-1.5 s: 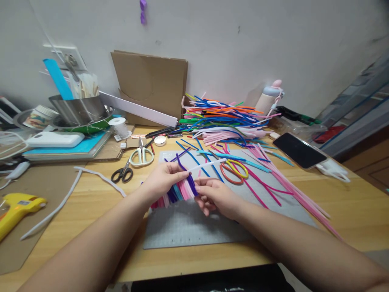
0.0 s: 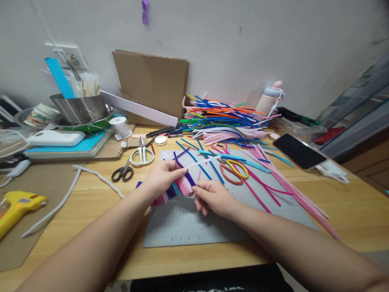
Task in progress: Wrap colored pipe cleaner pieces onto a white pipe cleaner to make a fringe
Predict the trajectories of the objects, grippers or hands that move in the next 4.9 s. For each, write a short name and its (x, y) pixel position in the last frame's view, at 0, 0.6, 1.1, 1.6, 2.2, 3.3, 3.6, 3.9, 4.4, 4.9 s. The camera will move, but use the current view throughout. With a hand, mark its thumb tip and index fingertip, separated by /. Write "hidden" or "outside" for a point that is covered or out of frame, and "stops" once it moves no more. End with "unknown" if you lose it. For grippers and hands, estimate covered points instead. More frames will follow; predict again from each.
multicolored fringe on white pipe cleaner: (174, 190) (175, 196) (174, 197) (172, 198) (171, 200) (169, 191) (168, 191) (168, 191) (169, 194) (170, 197)
short purple pipe cleaner: (189, 178) (194, 185) (193, 187) (195, 192) (195, 196) (205, 195) (199, 203) (197, 192) (198, 197) (198, 199)
left hand: (188, 170)/(186, 175) (195, 181)/(193, 182) (193, 181)/(191, 184) (195, 186)/(191, 192) (195, 190)/(194, 195) (195, 189)/(196, 191) (196, 189)/(194, 191) (194, 189)/(195, 191) (195, 188)/(196, 191) (197, 189)/(197, 192)
right hand: (192, 188)/(192, 197) (192, 185)/(193, 195) (192, 185)/(193, 197) (199, 188)/(195, 185) (194, 184)/(199, 189) (201, 189)/(210, 197) (198, 194)/(204, 194) (202, 194)/(203, 195) (199, 191)/(202, 194) (196, 191)/(202, 194)

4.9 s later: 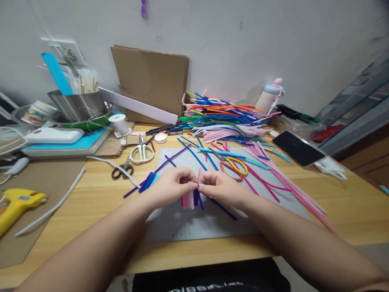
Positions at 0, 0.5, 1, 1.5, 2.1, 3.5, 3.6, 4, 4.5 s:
short purple pipe cleaner: (198, 195) (195, 195) (194, 188) (198, 183) (197, 191) (196, 190) (196, 191) (195, 187) (192, 186)
right hand: (197, 188)/(202, 190) (201, 189)/(201, 193) (200, 183)/(201, 187) (198, 179)/(200, 182) (196, 182)/(198, 182) (199, 185)/(201, 191) (199, 184)/(201, 190) (200, 174)/(203, 175) (229, 168)/(229, 167)

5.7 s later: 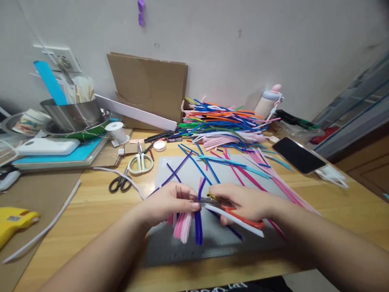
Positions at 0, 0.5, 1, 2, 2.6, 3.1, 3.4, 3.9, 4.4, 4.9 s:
multicolored fringe on white pipe cleaner: (176, 221) (173, 221) (170, 204) (172, 204) (172, 204) (172, 203) (172, 205) stops
short purple pipe cleaner: (198, 221) (196, 223) (195, 207) (199, 203) (200, 203) (197, 204) stops
yellow and orange handled cutters: (230, 211) (229, 211) (226, 174) stops
left hand: (201, 208)/(198, 210) (200, 208)/(195, 211) (198, 198)/(195, 201) (195, 192)/(196, 191) (195, 195)/(199, 199) (194, 195)/(193, 198) (194, 197)/(192, 199) (194, 194)/(194, 198) (191, 191)/(192, 196) (194, 193)/(194, 198)
right hand: (218, 225)/(222, 210) (215, 225)/(220, 214) (216, 176)/(224, 181) (197, 192)/(195, 195) (197, 188)/(201, 192) (196, 194)/(197, 196) (196, 196)/(196, 199) (198, 197)/(197, 200) (197, 189)/(195, 195) (196, 196)/(199, 201)

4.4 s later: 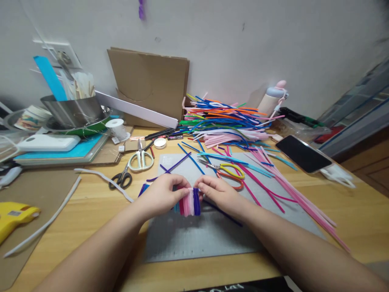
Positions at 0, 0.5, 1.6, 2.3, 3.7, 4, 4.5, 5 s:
multicolored fringe on white pipe cleaner: (173, 203) (172, 204) (163, 208) (164, 205) (166, 195) (166, 197) (169, 197) (170, 199)
short purple pipe cleaner: (196, 203) (197, 205) (191, 212) (192, 204) (195, 185) (197, 189) (201, 193) (201, 196)
long blue pipe cleaner: (200, 170) (200, 170) (200, 170) (207, 168) (230, 190) (231, 191) (234, 197) (234, 199)
left hand: (191, 189)/(191, 194) (194, 191)/(193, 196) (194, 198)/(194, 201) (193, 191)/(192, 194) (189, 175)/(188, 176) (192, 180)/(192, 182) (195, 184)/(194, 183) (196, 186)/(196, 187)
right hand: (197, 186)/(195, 192) (196, 194)/(199, 199) (204, 190)/(205, 196) (217, 178)/(209, 176) (207, 186)/(202, 188) (205, 189)/(203, 195) (201, 187)/(199, 187) (199, 188)/(199, 185)

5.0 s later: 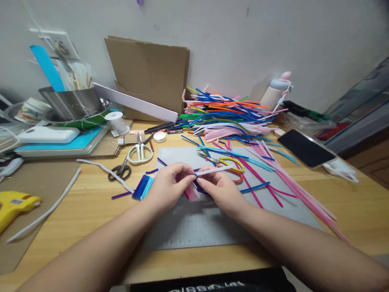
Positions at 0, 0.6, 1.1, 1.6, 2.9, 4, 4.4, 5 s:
multicolored fringe on white pipe cleaner: (167, 189) (169, 191) (169, 191) (169, 192) (168, 199) (168, 195) (168, 199) (170, 201)
short purple pipe cleaner: (199, 187) (199, 191) (199, 191) (201, 190) (198, 203) (196, 198) (196, 203) (197, 204)
long blue pipe cleaner: (232, 190) (233, 190) (233, 190) (233, 191) (237, 173) (181, 148) (188, 142) (180, 142)
left hand: (194, 177)/(194, 178) (195, 179)/(196, 182) (195, 180)/(196, 180) (197, 180)/(195, 178) (197, 185)/(194, 189) (196, 186)/(193, 192) (196, 185)/(190, 185) (195, 185)/(190, 185)
right hand: (197, 179)/(196, 176) (196, 180)/(197, 181) (198, 180)/(199, 179) (199, 179)/(196, 177) (202, 182)/(199, 179) (200, 188)/(196, 192) (200, 189)/(195, 191) (195, 188)/(196, 191)

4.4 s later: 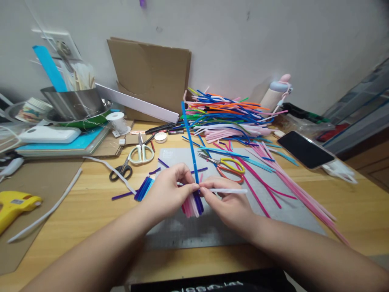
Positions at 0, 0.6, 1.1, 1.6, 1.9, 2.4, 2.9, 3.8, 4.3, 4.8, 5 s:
multicolored fringe on white pipe cleaner: (170, 199) (172, 201) (173, 202) (174, 202) (176, 203) (174, 199) (175, 203) (172, 206) (173, 209) (174, 206) (172, 202)
short purple pipe cleaner: (199, 204) (199, 204) (200, 204) (204, 202) (206, 202) (209, 199) (205, 204) (199, 211) (203, 214) (204, 207) (200, 202)
long blue pipe cleaner: (191, 143) (183, 142) (185, 141) (156, 135) (166, 146) (187, 241) (182, 247) (189, 251) (193, 254) (185, 249) (181, 248)
left hand: (198, 185)/(192, 185) (198, 185)/(192, 185) (197, 181)/(196, 183) (199, 180)/(194, 182) (199, 181)/(194, 185) (200, 190)/(203, 192) (201, 187)/(197, 184) (199, 192)/(197, 186) (200, 198)/(198, 190) (200, 193)/(197, 188) (197, 185)/(196, 181)
right hand: (203, 189)/(197, 192) (198, 189)/(198, 191) (196, 188)/(199, 188) (197, 185)/(201, 187) (199, 186)/(204, 188) (201, 182)/(206, 186) (198, 187)/(199, 191) (199, 195)/(195, 197) (200, 197)/(196, 200) (199, 191)/(200, 195) (202, 186)/(197, 187)

